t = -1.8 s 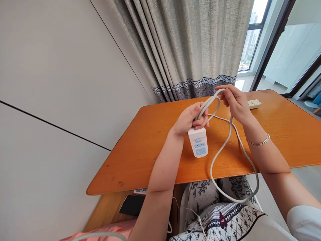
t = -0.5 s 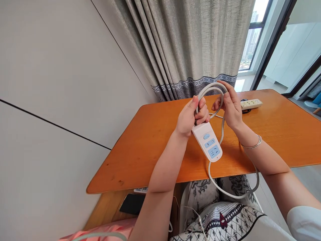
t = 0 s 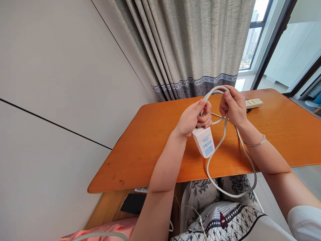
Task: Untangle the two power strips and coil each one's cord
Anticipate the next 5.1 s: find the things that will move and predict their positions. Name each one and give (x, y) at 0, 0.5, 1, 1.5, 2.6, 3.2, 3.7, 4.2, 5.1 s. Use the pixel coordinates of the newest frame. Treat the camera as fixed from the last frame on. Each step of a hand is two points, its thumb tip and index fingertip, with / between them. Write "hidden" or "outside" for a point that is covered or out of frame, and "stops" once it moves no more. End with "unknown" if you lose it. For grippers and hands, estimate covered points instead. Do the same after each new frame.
white power strip with blue sockets and grey cord: (204, 142) (201, 138) (197, 125) (193, 119) (199, 137) (203, 140) (206, 136) (194, 119) (185, 110)
left hand: (202, 92)/(204, 108) (172, 87)/(179, 105) (159, 79)/(181, 93) (172, 87)/(186, 96) (205, 98)/(203, 112) (186, 90)/(192, 106) (178, 91)/(186, 105) (153, 84)/(171, 99) (175, 92)/(181, 103)
right hand: (225, 90)/(214, 87) (208, 100)/(198, 100) (202, 123)/(195, 116) (205, 119)/(196, 112) (230, 88)/(223, 89) (218, 89)/(210, 95) (213, 94)/(205, 94) (209, 122)/(202, 108) (200, 140)/(200, 134)

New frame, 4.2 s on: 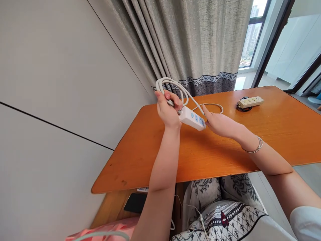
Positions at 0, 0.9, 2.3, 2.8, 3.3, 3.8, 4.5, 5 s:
white power strip with blue sockets and grey cord: (193, 119) (183, 110) (205, 144) (203, 137) (191, 117) (195, 123) (203, 143) (202, 126)
left hand: (150, 85)/(168, 99) (173, 92)/(179, 103) (200, 96)/(202, 116) (162, 86)/(178, 104) (138, 89)/(159, 99) (200, 96)/(199, 105) (190, 94)/(198, 114) (167, 86)/(184, 103)
right hand: (208, 122)/(202, 108) (199, 139)/(199, 133) (221, 92)/(216, 103) (213, 96)/(207, 103) (207, 122)/(201, 110) (207, 126)/(207, 128) (222, 89)/(212, 98) (201, 105)/(198, 103)

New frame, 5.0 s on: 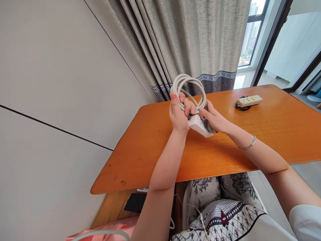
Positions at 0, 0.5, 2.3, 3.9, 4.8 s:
white power strip with blue sockets and grey cord: (200, 126) (195, 118) (204, 129) (206, 122) (209, 103)
left hand: (164, 86)/(182, 103) (174, 91)/(184, 103) (183, 91)/(196, 107) (180, 86)/(182, 92) (204, 102)/(201, 102)
right hand: (200, 105)/(196, 102) (201, 123)/(199, 116) (202, 123)/(203, 102) (202, 112)/(194, 112) (210, 102)/(211, 91)

